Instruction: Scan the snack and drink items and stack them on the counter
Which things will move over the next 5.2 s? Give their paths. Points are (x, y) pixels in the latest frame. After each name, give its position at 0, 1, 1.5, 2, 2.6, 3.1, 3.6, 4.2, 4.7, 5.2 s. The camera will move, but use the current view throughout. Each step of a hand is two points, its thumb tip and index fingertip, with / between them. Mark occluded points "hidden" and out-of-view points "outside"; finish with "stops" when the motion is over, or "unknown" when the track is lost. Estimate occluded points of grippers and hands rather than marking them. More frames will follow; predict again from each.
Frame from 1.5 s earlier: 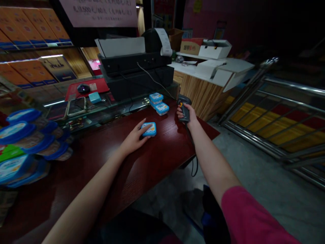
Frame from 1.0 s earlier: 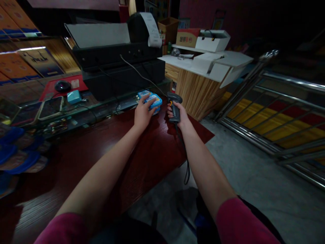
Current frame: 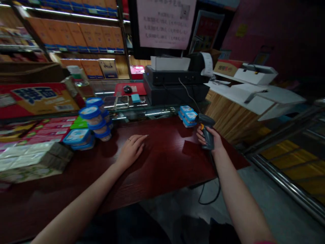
black handheld barcode scanner: (206, 129) (116, 149) (118, 150) (119, 150) (146, 139) (187, 136) (212, 129) (211, 129) (201, 135) (140, 145)
rectangular snack tub with light blue lid: (78, 137) (74, 141) (91, 145) (88, 145) (113, 157) (134, 147) (185, 105) (190, 104) stops
left hand: (142, 145)/(149, 135) (72, 146)/(75, 139) (80, 147)/(84, 143) (79, 148)/(82, 144) (112, 168)/(114, 151) (132, 154)/(133, 139) (184, 111)/(182, 102) (188, 109)/(188, 100) (128, 148)/(129, 136) (91, 150)/(91, 141)
right hand: (205, 127)/(202, 129) (112, 146)/(111, 150) (113, 148)/(113, 152) (115, 148)/(113, 152) (144, 135)/(142, 138) (187, 134)/(183, 135) (212, 126)/(208, 127) (212, 126)/(207, 127) (201, 130)/(196, 134) (139, 141)/(137, 145)

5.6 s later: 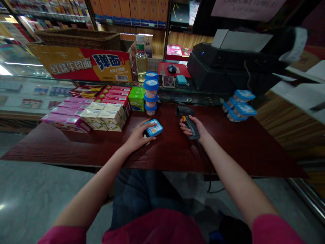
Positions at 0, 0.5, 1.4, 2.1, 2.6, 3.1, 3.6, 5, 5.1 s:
black handheld barcode scanner: (188, 121) (202, 117) (192, 121) (228, 127) (251, 137) (269, 138) (279, 140) (253, 140) (231, 134)
rectangular snack tub with light blue lid: (154, 128) (174, 107) (170, 109) (184, 118) (183, 124) (190, 135) (232, 117) (254, 104) (254, 104)
left hand: (156, 138)/(156, 125) (172, 106)/(175, 106) (167, 107)/(170, 100) (185, 112)/(185, 107) (187, 124)/(184, 117) (188, 144)/(192, 127) (238, 126)/(244, 114) (189, 123)/(196, 115) (168, 118)/(171, 110)
right hand: (187, 116)/(184, 120) (202, 111)/(197, 115) (187, 116)/(185, 122) (228, 122)/(221, 125) (250, 131)/(241, 134) (271, 131)/(262, 135) (281, 134)/(269, 138) (253, 136)/(245, 138) (231, 131)/(224, 133)

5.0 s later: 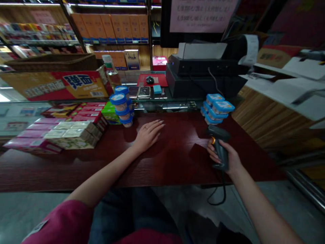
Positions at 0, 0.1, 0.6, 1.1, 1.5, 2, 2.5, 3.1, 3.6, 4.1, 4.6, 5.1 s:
black handheld barcode scanner: (219, 145) (198, 141) (147, 124) (156, 123) (156, 125) (150, 129) (167, 128) (247, 144) (246, 144) (187, 141) (148, 129) (151, 128)
round snack cup with blue lid: (119, 102) (119, 102) (119, 102) (133, 116) (138, 118) (139, 119) (142, 123) (214, 132) (218, 127) (221, 128) stops
left hand: (159, 133)/(165, 125) (138, 130)/(139, 122) (126, 107)/(112, 98) (129, 119)/(136, 117) (135, 119)/(137, 115) (138, 120)/(137, 113) (145, 126)/(141, 115) (217, 140)/(210, 126) (221, 133)/(213, 124) (151, 133)/(151, 124) (128, 118)/(114, 107) (128, 122)/(114, 107)
right hand: (218, 141)/(214, 143) (197, 138)/(192, 141) (144, 119)/(143, 122) (154, 117)/(153, 119) (153, 121)/(152, 125) (143, 126)/(146, 131) (163, 123)/(162, 127) (251, 138)/(246, 141) (248, 137)/(243, 140) (185, 136)/(182, 138) (145, 125)/(143, 129) (148, 124)/(147, 127)

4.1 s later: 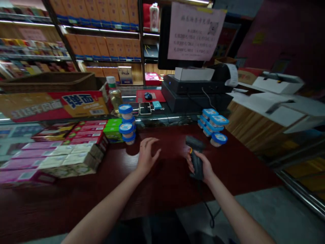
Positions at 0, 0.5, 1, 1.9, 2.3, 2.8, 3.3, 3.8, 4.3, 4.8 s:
black handheld barcode scanner: (196, 155) (155, 146) (158, 145) (160, 148) (159, 148) (182, 151) (242, 163) (247, 162) (247, 162) (226, 161)
round snack cup with blue lid: (127, 130) (126, 130) (131, 133) (138, 137) (141, 138) (156, 147) (216, 135) (223, 131) (226, 131) (227, 132)
left hand: (159, 149)/(158, 141) (132, 135)/(118, 125) (137, 141)/(120, 126) (134, 136)/(140, 136) (137, 138)/(140, 135) (157, 152)/(154, 141) (219, 141)/(216, 130) (227, 135)/(224, 127) (231, 135)/(227, 127) (186, 147)/(183, 137)
right hand: (194, 151)/(189, 153) (153, 142)/(150, 146) (156, 141)/(154, 144) (157, 144)/(154, 148) (157, 144)/(154, 149) (179, 146)/(176, 149) (242, 156)/(237, 159) (249, 156)/(243, 158) (249, 156)/(243, 159) (226, 156)/(218, 158)

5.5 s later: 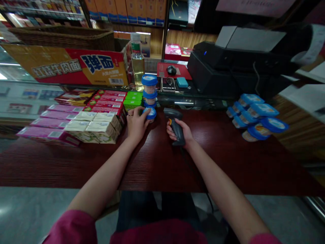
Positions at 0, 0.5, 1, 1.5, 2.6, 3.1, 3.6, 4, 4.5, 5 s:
black handheld barcode scanner: (176, 125) (179, 127) (178, 126) (203, 126) (293, 162) (292, 162) (294, 164) (297, 164) (258, 158) (181, 121)
round snack cup with blue lid: (150, 114) (153, 118) (152, 117) (166, 126) (291, 114) (293, 115) (291, 114) (292, 117) (289, 117) (289, 117)
left hand: (149, 120)/(151, 111) (151, 115)/(151, 110) (151, 117)/(150, 111) (166, 131)/(170, 120) (291, 121)/(304, 111) (295, 124)/(305, 112) (291, 121)/(304, 112) (294, 123)/(308, 114) (173, 120)/(173, 108) (156, 87)/(143, 68)
right hand: (173, 118)/(170, 123) (177, 121)/(173, 126) (174, 121)/(170, 127) (203, 119)/(196, 124) (300, 154)/(285, 156) (303, 157)/(285, 157) (305, 157)/(287, 157) (305, 157)/(291, 158) (260, 154)/(249, 154) (180, 114)/(176, 118)

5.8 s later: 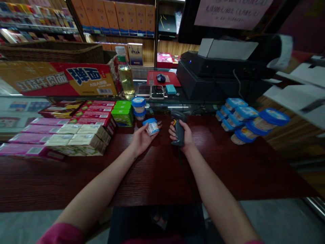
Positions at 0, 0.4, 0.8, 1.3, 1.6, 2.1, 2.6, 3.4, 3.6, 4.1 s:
black handheld barcode scanner: (179, 127) (167, 135) (167, 136) (201, 144) (264, 173) (306, 180) (313, 184) (168, 128) (168, 129) (171, 129)
round snack cup with blue lid: (151, 127) (145, 123) (145, 124) (161, 135) (184, 150) (260, 155) (257, 152) stops
left hand: (148, 123)/(156, 122) (139, 118)/(145, 119) (142, 118)/(142, 116) (164, 139)/(158, 129) (189, 160)/(186, 145) (258, 161)/(274, 159) (251, 159)/(263, 148) (143, 114)/(134, 102) (149, 113)/(141, 100) (147, 113)/(143, 109)
right hand: (178, 120)/(174, 123) (164, 129)/(161, 134) (163, 129)/(160, 135) (201, 138)/(193, 142) (267, 165)/(252, 163) (324, 175)/(303, 174) outside/(307, 176) (170, 119)/(164, 127) (169, 120)/(163, 127) (172, 121)/(165, 127)

